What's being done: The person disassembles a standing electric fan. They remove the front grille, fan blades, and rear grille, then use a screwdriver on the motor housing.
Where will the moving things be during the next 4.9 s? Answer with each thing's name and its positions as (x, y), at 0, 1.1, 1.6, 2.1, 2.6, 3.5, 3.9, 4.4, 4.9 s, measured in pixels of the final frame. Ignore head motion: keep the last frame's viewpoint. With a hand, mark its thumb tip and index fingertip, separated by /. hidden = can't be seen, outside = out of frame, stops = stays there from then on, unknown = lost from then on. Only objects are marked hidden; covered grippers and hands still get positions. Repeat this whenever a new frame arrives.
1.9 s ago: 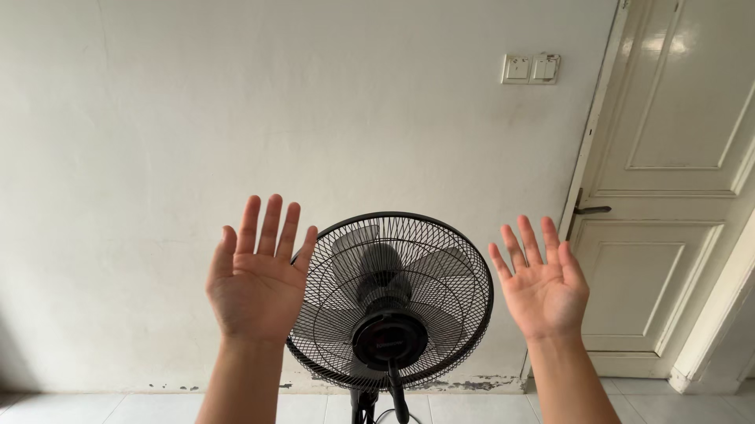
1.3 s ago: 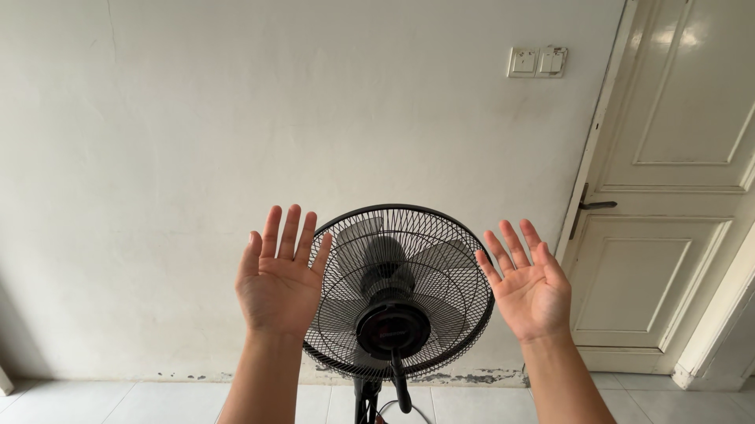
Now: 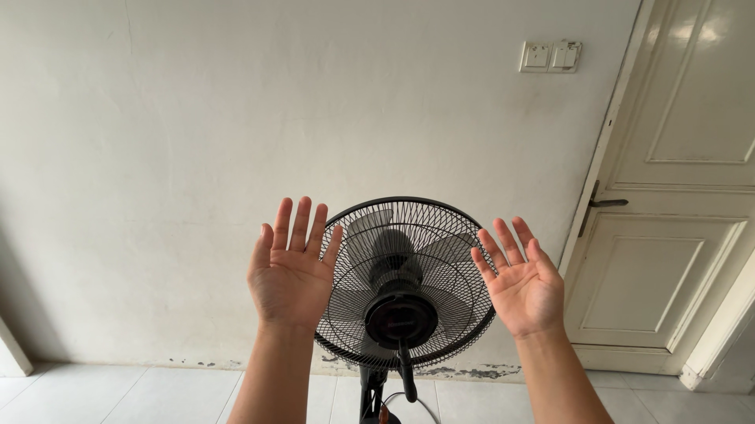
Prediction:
black wire front fan grille: (401, 292) (401, 292) (401, 292) (402, 281) (406, 272) (423, 268) (420, 273) (412, 281) (412, 286)
black corrugated mist hose: (408, 378) (408, 378) (408, 378) (408, 378) (408, 378) (417, 362) (421, 373) (403, 394) (403, 394)
left hand: (266, 228)/(287, 202) (361, 273)/(329, 223) (378, 276)/(359, 207) (378, 278)/(359, 208) (380, 274)/(360, 206) (382, 280)/(361, 212) (382, 282)/(361, 212) (378, 282)/(360, 215) (372, 269)/(331, 226)
right hand: (532, 239)/(515, 222) (450, 261)/(452, 236) (440, 267)/(460, 216) (465, 291)/(487, 269) (429, 350)/(436, 347) (407, 366)/(417, 358) (420, 374)/(427, 367) (496, 310)/(510, 309) (506, 234)/(501, 243)

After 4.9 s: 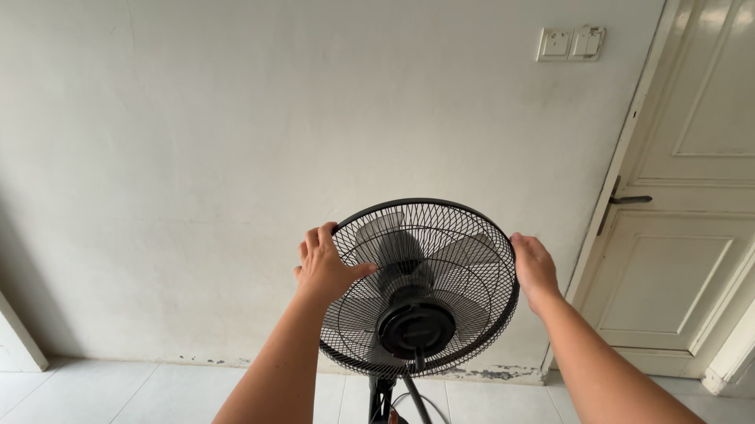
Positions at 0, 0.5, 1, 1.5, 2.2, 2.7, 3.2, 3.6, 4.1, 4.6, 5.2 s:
black wire front fan grille: (416, 294) (413, 300) (410, 297) (408, 295) (406, 297) (408, 299) (402, 299) (393, 296) (403, 294) stops
left hand: (375, 272)/(333, 227) (365, 273)/(317, 237) (357, 263)/(314, 239) (357, 264)/(314, 240) (356, 269)/(315, 236) (360, 273)/(321, 238) (341, 260)/(313, 245) (291, 319)/(300, 327) (300, 325)/(330, 324) (304, 334)/(329, 343) (311, 343)/(337, 354)
right hand: (517, 235)/(511, 243) (507, 224)/(508, 246) (497, 223)/(508, 250) (503, 223)/(507, 249) (483, 231)/(499, 244) (487, 233)/(504, 244) (443, 212)/(464, 220) (427, 198)/(443, 216) (442, 195)/(457, 215) (453, 195)/(459, 206) (451, 191)/(461, 211)

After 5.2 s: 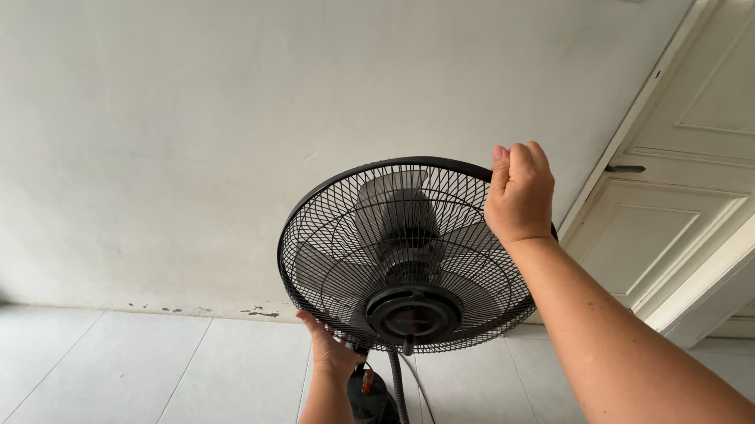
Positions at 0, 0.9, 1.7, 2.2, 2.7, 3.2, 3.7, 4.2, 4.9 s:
black wire front fan grille: (415, 264) (410, 268) (410, 270) (410, 272) (411, 273) (408, 274) (402, 275) (387, 284) (363, 276)
left hand: (297, 316)/(322, 323) (299, 328)/(337, 327) (305, 333)/(339, 327) (304, 333)/(343, 328) (305, 330)/(346, 329) (304, 331)/(344, 329) (296, 338)/(336, 322) (257, 332)/(301, 317) (234, 271)/(269, 295)
right hand: (496, 147)/(506, 173) (491, 149)/(505, 180) (491, 153)/(501, 186) (483, 149)/(497, 188) (482, 152)/(500, 197) (475, 169)/(492, 192) (455, 166)/(481, 205) (435, 249)/(464, 243) (407, 211)/(403, 224)

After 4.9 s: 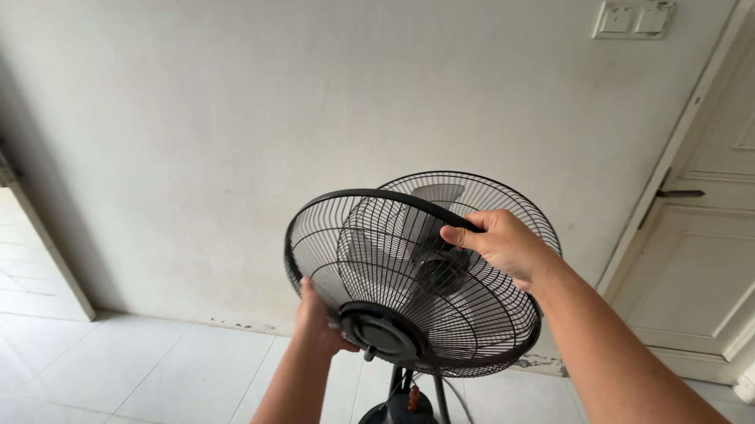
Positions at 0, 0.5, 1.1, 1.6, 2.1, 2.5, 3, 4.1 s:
black wire front fan grille: (407, 289) (395, 286) (395, 287) (399, 285) (397, 288) (396, 289) (384, 293) (241, 316)
left hand: (302, 280)/(327, 304) (316, 214)/(312, 251) (324, 212)/(311, 250) (329, 212)/(316, 251) (330, 215)/(313, 255) (329, 217)/(313, 257) (316, 220)/(310, 259) (168, 272)/(191, 278)
right hand: (442, 230)/(441, 242) (415, 227)/(425, 244) (412, 228)/(425, 247) (416, 228)/(426, 245) (415, 231)/(427, 249) (413, 235)/(423, 250) (396, 245)/(410, 261) (252, 318)/(279, 306)

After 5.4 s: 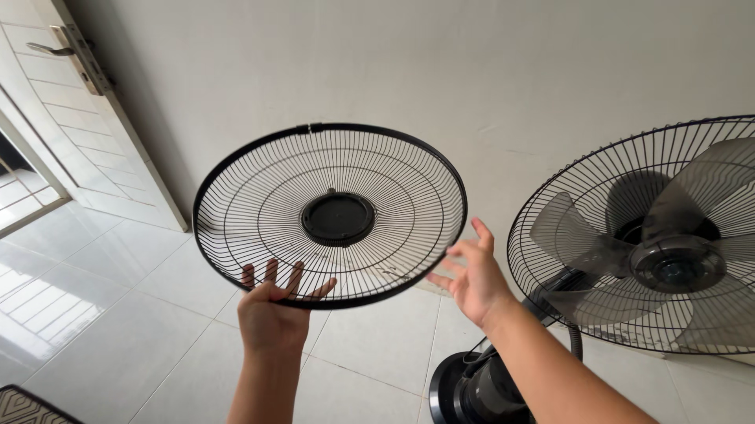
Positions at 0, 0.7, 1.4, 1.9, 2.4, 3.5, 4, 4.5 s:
black wire front fan grille: (333, 217) (361, 205) (380, 175) (398, 150) (389, 160) (405, 130) (412, 159) (424, 126)
left hand: (283, 293)/(245, 267) (296, 293)/(265, 273) (236, 252)/(281, 256) (257, 241)/(304, 246) (231, 200)/(276, 212) (259, 174)/(296, 183) (229, 134)/(272, 150) (234, 108)/(252, 121)
right hand: (447, 243)/(464, 218) (457, 226)/(453, 224) (522, 153)/(498, 170) (515, 144)/(504, 141) (540, 137)/(502, 156) (580, 112)/(554, 128) (630, 116)/(577, 131) (642, 104)/(602, 115)

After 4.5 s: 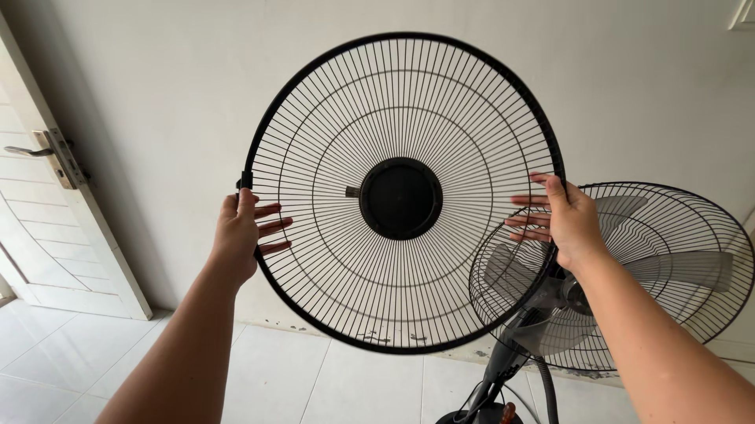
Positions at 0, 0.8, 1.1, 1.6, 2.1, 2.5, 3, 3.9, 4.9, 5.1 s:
black wire front fan grille: (401, 196) (411, 211) (413, 218) (412, 215) (407, 220) (400, 245) (401, 268) (393, 296) (354, 291) (329, 291)
left hand: (245, 191)/(257, 199) (272, 215)/(266, 217) (279, 218)/(261, 216) (258, 184)/(273, 201) (255, 185)/(268, 203) (272, 184)/(273, 198) (283, 192)/(266, 197) (362, 179)/(378, 190) (375, 162)/(360, 164) (384, 163)/(367, 168)
right hand: (551, 174)/(529, 180) (555, 178)/(538, 180) (554, 183)/(541, 188) (584, 160)/(561, 181) (577, 169)/(543, 191) (522, 178)/(524, 175) (509, 190)/(529, 187) (403, 227)/(436, 237) (404, 194)/(400, 209) (413, 197)/(402, 212)

